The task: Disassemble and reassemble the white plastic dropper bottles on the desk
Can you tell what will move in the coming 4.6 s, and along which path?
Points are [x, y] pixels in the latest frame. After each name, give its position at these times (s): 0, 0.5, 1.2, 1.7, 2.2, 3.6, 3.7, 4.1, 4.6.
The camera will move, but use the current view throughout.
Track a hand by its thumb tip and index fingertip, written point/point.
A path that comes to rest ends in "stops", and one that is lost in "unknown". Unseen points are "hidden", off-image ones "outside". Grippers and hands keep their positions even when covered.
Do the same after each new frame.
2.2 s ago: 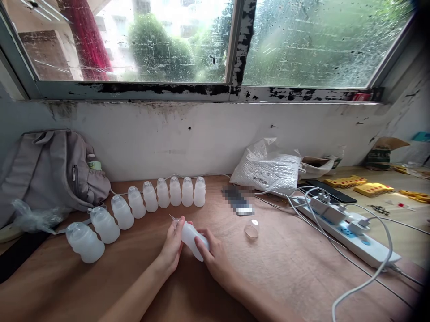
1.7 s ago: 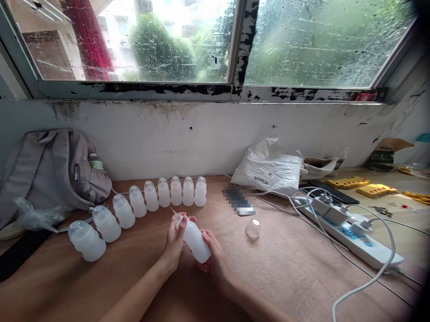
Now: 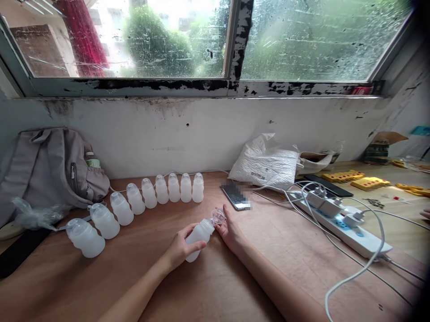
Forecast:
white plastic dropper bottle: [199, 239] [201, 238] [201, 238] [200, 238] [200, 234] [210, 188] stops
clear plastic cap: [218, 217] [214, 221] [213, 222] [211, 222] [209, 221] [211, 178] stops
left hand: [206, 243]/[206, 226] [207, 242]/[205, 225] [207, 244]/[204, 226] [208, 246]/[197, 234] [205, 245]/[197, 227] [197, 237]/[192, 222] [196, 237]/[192, 222] [189, 242]/[189, 229] [89, 250]/[66, 249]
right hand: [224, 204]/[218, 209] [220, 207]/[209, 210] [212, 214]/[208, 217] [210, 217]/[207, 223] [200, 220]/[203, 215] [209, 201]/[216, 186] [210, 202]/[219, 188] [202, 231]/[200, 231] [203, 236]/[198, 234]

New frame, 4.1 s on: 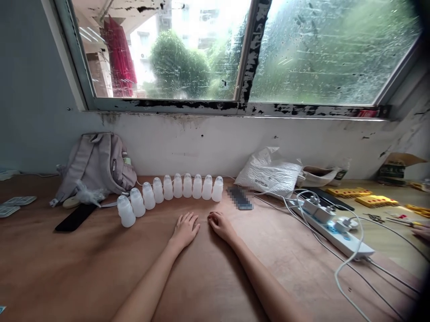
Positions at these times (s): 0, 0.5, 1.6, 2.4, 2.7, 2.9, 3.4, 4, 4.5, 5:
white plastic dropper bottle: [126, 212] [125, 211] [199, 216] [204, 231] [190, 216] [190, 214] [191, 216] [191, 216] [194, 219] [194, 216]
clear plastic cap: [122, 202] [122, 199] [206, 201] [224, 202] [220, 206] [217, 205] [212, 202] [224, 203] [219, 206] [220, 207]
white screw ring: hidden hidden [204, 206] [209, 214] [188, 201] [187, 200] [187, 202] [187, 202] [191, 204] [197, 205]
clear dropper nozzle: hidden hidden hidden [212, 207] [187, 193] [186, 194] [186, 195] [187, 196] [190, 197] [199, 201]
left hand: [200, 225]/[199, 217] [132, 216]/[118, 213] [204, 217]/[203, 218] [204, 223]/[215, 229] [187, 208]/[197, 210] [187, 207]/[196, 210] [190, 209]/[196, 211] [190, 209]/[197, 211] [196, 213]/[199, 214] [201, 222]/[195, 216]
right hand: [210, 219]/[208, 219] [210, 222]/[207, 221] [222, 195]/[209, 199] [217, 202]/[223, 199] [214, 207]/[219, 201] [216, 210]/[221, 198] [211, 208]/[213, 196] [218, 202]/[221, 198] [217, 209]/[220, 200] [207, 202]/[203, 198]

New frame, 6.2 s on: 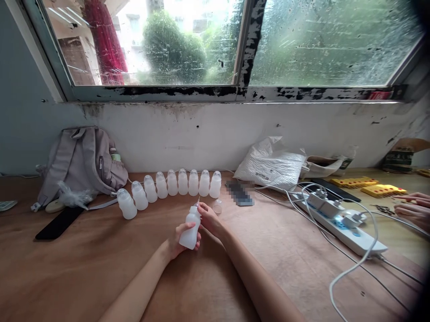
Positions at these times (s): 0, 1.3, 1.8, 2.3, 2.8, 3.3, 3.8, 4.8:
white plastic dropper bottle: [190, 231] [189, 232] [109, 223] [113, 217] stops
white screw ring: [195, 211] [203, 209] [194, 217] [193, 218] [185, 212] [177, 207] [176, 211] [169, 210]
clear dropper nozzle: [198, 204] [206, 204] [195, 212] [195, 213] [189, 210] [184, 207] [178, 204] [190, 202]
left hand: [194, 222]/[201, 228] [193, 224]/[200, 232] [121, 223]/[108, 220] [121, 218]/[97, 210] [181, 218]/[178, 202] [180, 213]/[178, 208] [180, 212]/[178, 211] [171, 215]/[172, 206]
right hand: [200, 204]/[196, 207] [208, 202]/[206, 202] [196, 209]/[197, 210] [191, 215]/[193, 213] [180, 201]/[183, 205] [177, 201]/[183, 207] [181, 199]/[184, 203] [188, 203]/[189, 199]

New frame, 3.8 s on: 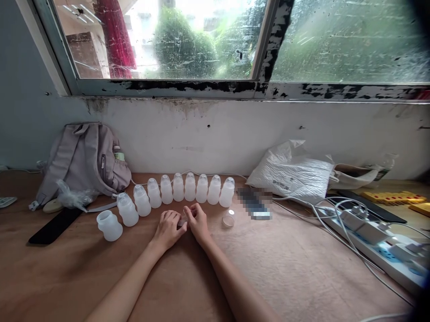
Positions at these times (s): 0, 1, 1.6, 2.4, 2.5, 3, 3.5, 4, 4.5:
clear plastic cap: [228, 218] [228, 218] [237, 223] [240, 226] stops
white screw ring: [181, 222] [174, 220] [169, 223] stops
clear dropper nozzle: [185, 216] [199, 214] [195, 221] stops
white plastic dropper bottle: [128, 210] [128, 210] [125, 209] [185, 238] [188, 236] [186, 242] [186, 251] [193, 256] [194, 257]
clear plastic cap: [123, 199] [123, 199] [121, 200] [183, 227] [188, 223] [190, 219] [197, 224] [202, 230] [202, 230]
white screw ring: hidden hidden hidden hidden hidden [189, 226] [194, 232] [200, 235] [199, 235]
left hand: [186, 223]/[183, 221] [175, 225]/[177, 215] [145, 208]/[141, 196] [194, 227]/[192, 217] [199, 235]/[192, 213] [196, 237]/[196, 238] [191, 239]/[201, 245] [199, 245]/[207, 253] [201, 247]/[206, 252]
right hand: [187, 208]/[191, 213] [195, 213]/[196, 208] [216, 216]/[222, 208] [215, 217]/[217, 210] [214, 217]/[216, 210] [202, 217]/[193, 218] [206, 213]/[196, 215] [198, 218]/[195, 215] [199, 216]/[199, 217]

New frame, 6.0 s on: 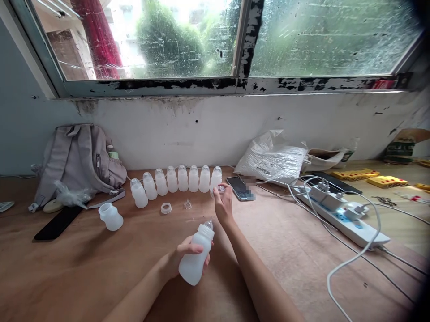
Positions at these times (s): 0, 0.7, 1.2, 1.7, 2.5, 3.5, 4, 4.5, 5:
white plastic dropper bottle: [196, 256] [186, 232] [184, 239] [172, 234] [180, 234] [123, 206] [124, 208] [124, 203] [124, 203]
clear plastic cap: [221, 190] [217, 200] [217, 204] stops
white screw ring: [206, 233] [186, 212] [190, 216] [182, 213] [189, 213] [189, 213] [189, 216] [185, 216] [184, 215]
clear dropper nozzle: [210, 224] [186, 203] [194, 202] [187, 202] [192, 206] [193, 209] [191, 210] [188, 213] [187, 212]
left hand: [202, 248]/[212, 245] [189, 221]/[195, 219] [191, 229]/[195, 231] [171, 223]/[186, 227] [178, 213]/[196, 223] [129, 198]/[124, 193] [130, 198]/[123, 191] [186, 222]/[191, 209] [187, 220]/[190, 209]
right hand: [216, 187]/[217, 186] [211, 195]/[208, 194] [184, 205]/[187, 215] [186, 215]/[184, 216] [194, 204]/[192, 206] [195, 205]/[194, 207] [192, 208]/[192, 210] [189, 213]/[192, 215] [185, 213]/[190, 216]

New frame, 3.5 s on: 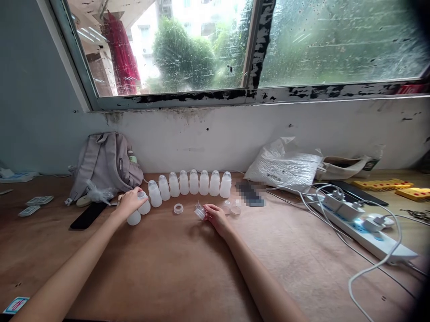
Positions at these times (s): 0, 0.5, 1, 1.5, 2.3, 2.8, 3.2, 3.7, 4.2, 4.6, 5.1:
white screw ring: [200, 214] [200, 216] [196, 216] [195, 215] [194, 214] [195, 213] [195, 212] [187, 208] [184, 207] stops
left hand: [147, 196]/[143, 193] [148, 197]/[142, 190] [197, 222]/[202, 210] [198, 220]/[201, 210] [196, 217]/[197, 209] [198, 217]/[198, 206] [195, 216]/[198, 205] [187, 210]/[188, 202] [186, 209]/[185, 199] [164, 193]/[159, 182] [161, 190]/[157, 184]
right hand: [206, 206]/[204, 208] [203, 209]/[203, 211] [199, 214]/[202, 216] [196, 214]/[201, 216] [198, 211]/[197, 213] [200, 208]/[198, 209] [205, 204]/[202, 205] [210, 205]/[204, 204] [207, 208]/[204, 203] [207, 208]/[204, 202] [207, 208]/[206, 198]

